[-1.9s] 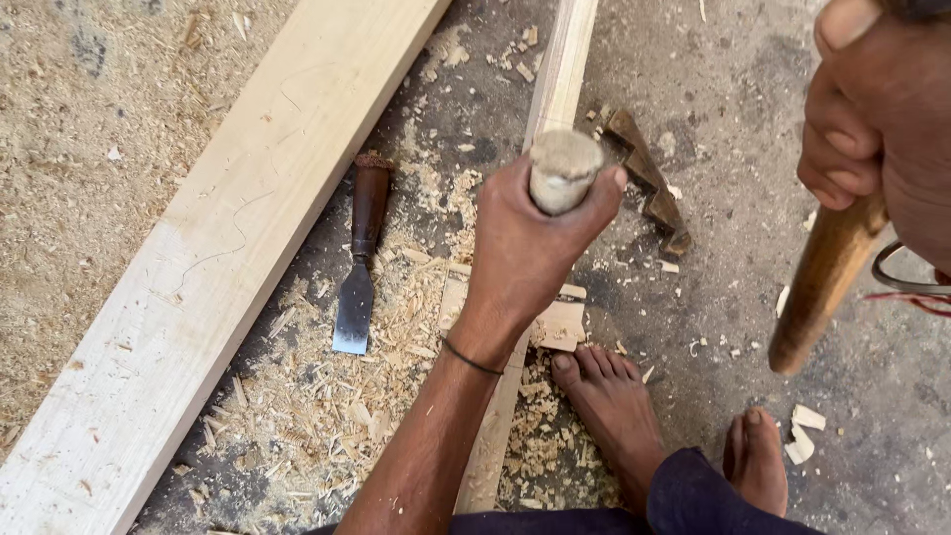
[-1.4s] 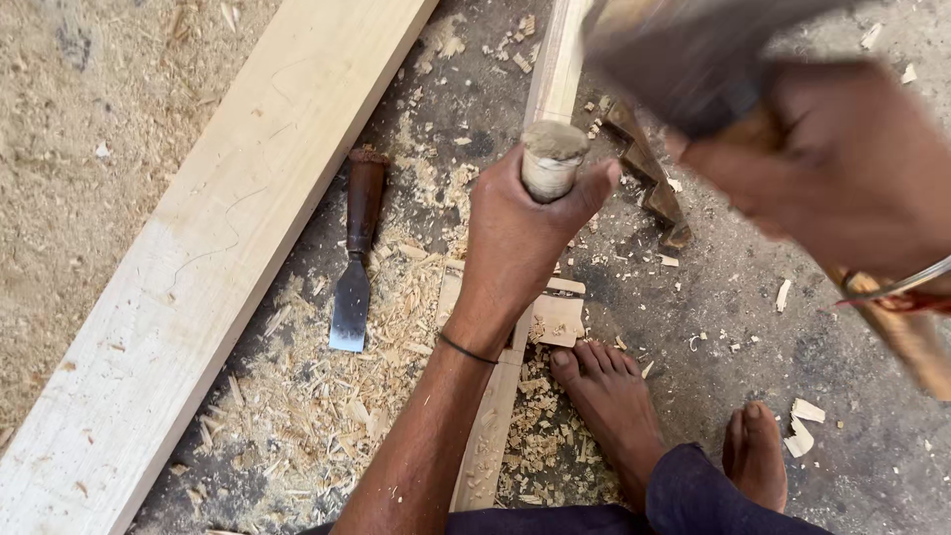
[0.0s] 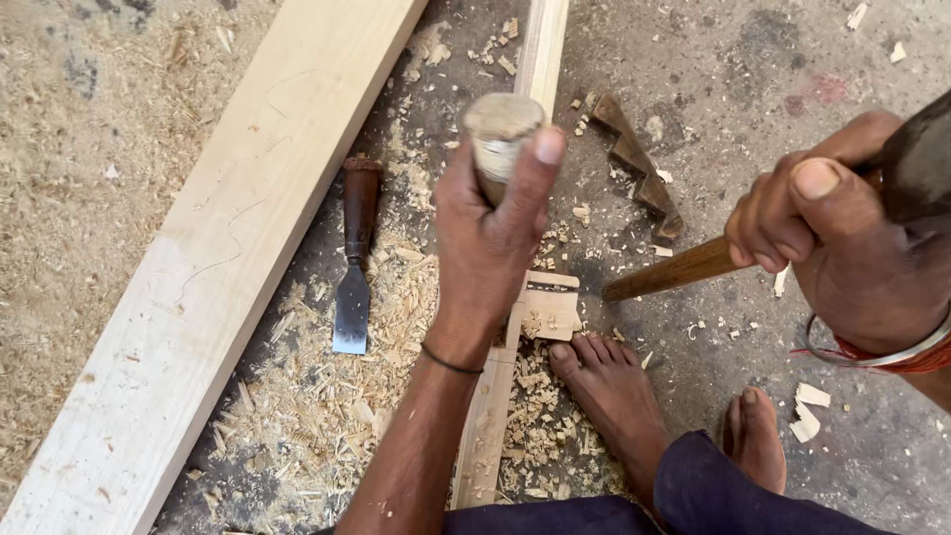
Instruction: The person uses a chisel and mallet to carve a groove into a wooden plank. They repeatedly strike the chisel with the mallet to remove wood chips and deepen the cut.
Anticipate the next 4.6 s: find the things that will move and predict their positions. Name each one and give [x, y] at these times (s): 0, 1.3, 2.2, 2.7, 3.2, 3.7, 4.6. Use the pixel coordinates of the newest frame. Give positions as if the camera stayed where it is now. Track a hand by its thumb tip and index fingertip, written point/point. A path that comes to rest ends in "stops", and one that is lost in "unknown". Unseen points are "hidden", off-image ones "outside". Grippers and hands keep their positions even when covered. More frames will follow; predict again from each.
chisel with pale worn handle: [501, 160] [528, 176] [478, 166] [479, 205] [577, 295] [556, 387] [555, 302]
iron-headed hammer with wooden handle: [832, 223] [807, 206] [851, 188] [811, 191] [797, 244] [744, 386] [806, 330]
left hand: [551, 145]/[542, 136] [581, 170]/[567, 155] [539, 143]/[524, 168] [551, 209]/[528, 220] [646, 303]/[632, 296] [597, 421]/[597, 397] [603, 326]/[589, 295]
right hand: [804, 175]/[808, 254] [783, 168]/[773, 225] [769, 186]/[771, 206] [751, 171]/[763, 226] [731, 231]/[732, 260] [669, 329]/[680, 345] [683, 315]/[680, 332]

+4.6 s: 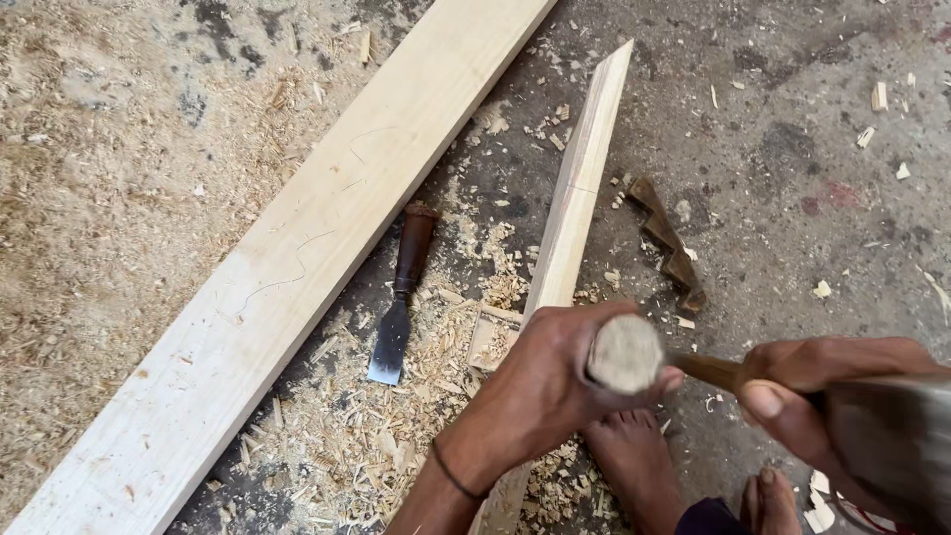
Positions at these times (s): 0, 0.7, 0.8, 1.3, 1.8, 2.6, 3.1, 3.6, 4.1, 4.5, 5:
chisel with pale worn handle: [620, 357] [589, 298] [575, 298] [617, 291] [580, 254] [593, 259] [585, 226] [603, 325] [623, 358] [613, 347] [615, 243]
iron-headed hammer with wooden handle: [840, 409] [801, 387] [810, 387] [819, 368] [810, 273] [820, 279] [787, 270] [844, 298] [883, 350] [855, 361] [847, 264]
left hand: [664, 382]/[649, 354] [642, 319]/[628, 298] [638, 315]/[624, 300] [656, 321]/[644, 267] [626, 258]/[611, 238] [639, 289]/[617, 238] [622, 244]/[611, 233] [656, 366]/[643, 314] [670, 413]/[651, 320] [655, 395]/[632, 315] [651, 273]/[632, 240]
right hand: [728, 383]/[723, 398] [682, 372]/[650, 361] [596, 390]/[595, 378] [594, 409]/[610, 396] [709, 297]/[741, 321] [730, 293]/[779, 326] [707, 287]/[754, 318] [759, 314]/[809, 357] [605, 420]/[634, 429] [693, 357]/[709, 354] [596, 425]/[598, 402]

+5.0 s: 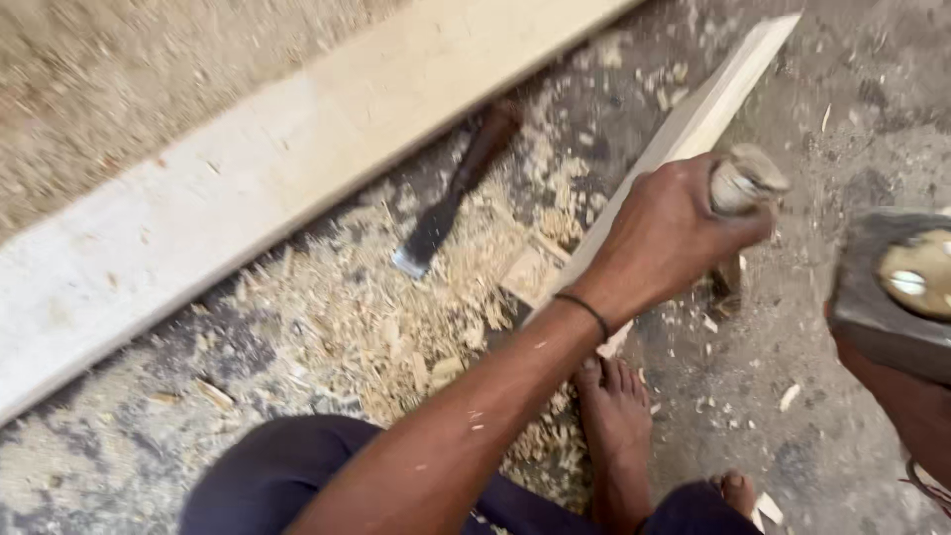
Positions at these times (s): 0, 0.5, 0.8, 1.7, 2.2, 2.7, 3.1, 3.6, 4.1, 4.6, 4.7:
chisel with pale worn handle: [739, 186] [705, 258] [702, 252] [712, 249] [715, 235] [716, 262] [674, 311] [667, 297] [713, 208] [681, 342] [676, 361]
iron-headed hammer with wooden handle: [899, 305] [893, 409] [881, 277] [873, 413] [884, 319] [835, 402] [833, 423] [871, 439] [906, 453] [866, 433] [864, 429]
left hand: [772, 223]/[752, 191] [758, 313]/[738, 243] [749, 308]/[737, 235] [742, 294]/[731, 213] [754, 264]/[743, 216] [760, 316]/[751, 227] [742, 373]/[725, 306] [717, 362]/[707, 302] [743, 267]/[722, 211] [742, 401]/[726, 324] [745, 419]/[722, 351]
right hand: [585, 380]/[592, 361] [585, 376]/[595, 357] [580, 367]/[588, 357] [584, 390]/[592, 355] [785, 321]/[790, 322] [869, 363]/[869, 402] [826, 351]/[846, 398] [593, 390]/[603, 362] [702, 360]/[705, 332] [817, 365]/[818, 348] [824, 370]/[825, 354]

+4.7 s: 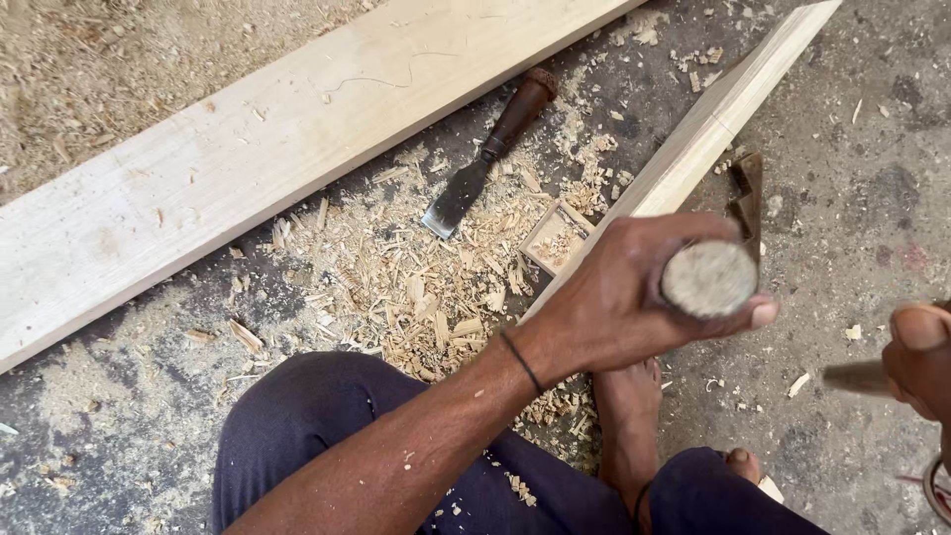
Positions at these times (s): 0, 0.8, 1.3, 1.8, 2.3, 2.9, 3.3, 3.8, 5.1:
chisel with pale worn handle: [703, 279] [718, 283] [742, 166] [776, 167] [777, 161] [748, 141] [762, 85] [772, 152] [737, 129]
iron-headed hammer with wooden handle: [869, 379] [917, 388] [852, 375] [897, 383] [888, 357] [880, 343] [872, 345] [866, 338] [854, 330]
left hand: [765, 325]/[746, 272] [753, 326]/[746, 298] [786, 236]/[776, 197] [812, 228]/[793, 184] [813, 209]/[798, 176] [796, 173]/[767, 148] [827, 92]/[769, 116] [818, 172]/[785, 140] [790, 140]/[765, 117]
right hand: [835, 324]/[837, 311] [855, 366]/[855, 386] [906, 359]/[886, 407] [866, 354]/[859, 409] outside/[925, 405] outside/[950, 396] outside/[944, 401] outside/[925, 398] outside/[933, 391]

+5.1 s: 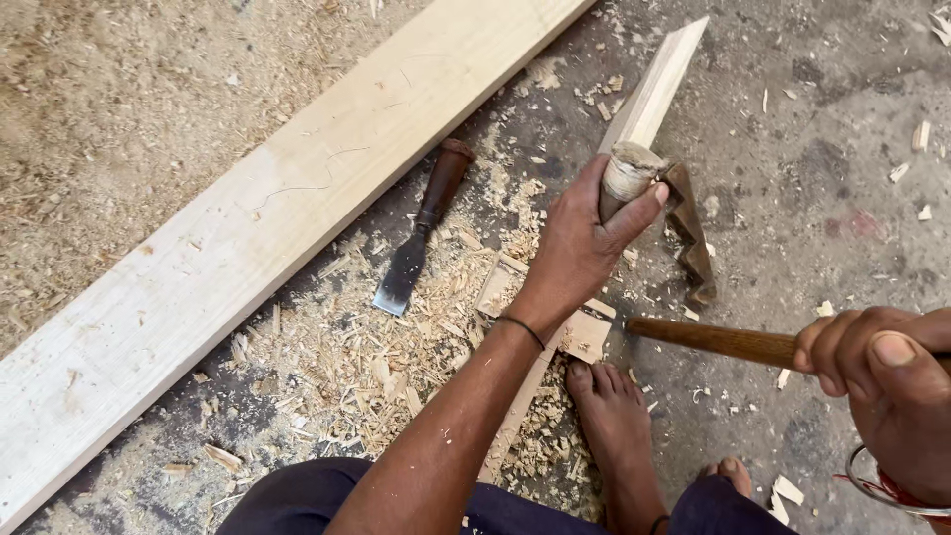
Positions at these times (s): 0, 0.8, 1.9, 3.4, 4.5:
chisel with pale worn handle: [623, 187] [593, 150] [603, 146] [657, 233] [642, 228]
iron-headed hammer with wooden handle: [788, 351] [780, 354] [849, 372] [835, 287] [790, 267]
left hand: [666, 195]/[648, 167] [635, 151]/[630, 145] [660, 163]/[638, 141] [692, 266]/[693, 232] [683, 247]/[676, 214]
right hand: [892, 339]/[874, 400] [874, 341]/[858, 401] [880, 353]/[865, 407] [761, 316]/[781, 316] [728, 293]/[756, 324]

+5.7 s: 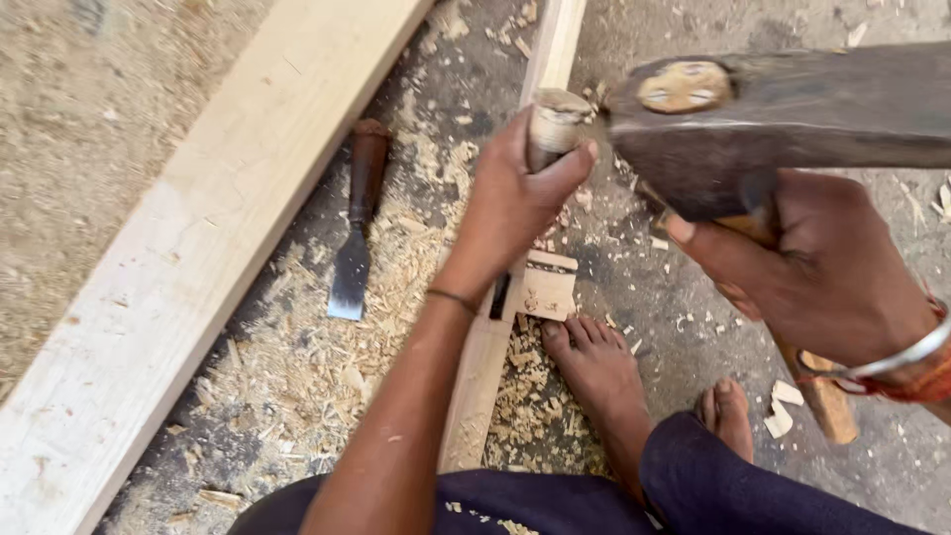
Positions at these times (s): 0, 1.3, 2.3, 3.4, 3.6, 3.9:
chisel with pale worn handle: [548, 140] [562, 173] [521, 135] [543, 251] [534, 152] [566, 234]
iron-headed hammer with wooden handle: [743, 201] [795, 238] [735, 209] [790, 266] [831, 272] [830, 275]
left hand: [596, 166]/[592, 144] [616, 191]/[598, 162] [583, 152]/[571, 136] [589, 257]/[570, 189] [581, 178]/[558, 135] [620, 260]/[601, 196]
right hand: [684, 236]/[714, 259] [710, 263]/[722, 254] [685, 245]/[710, 258] [793, 248]/[799, 313] [784, 252]/[797, 313] [794, 262]/[805, 322]

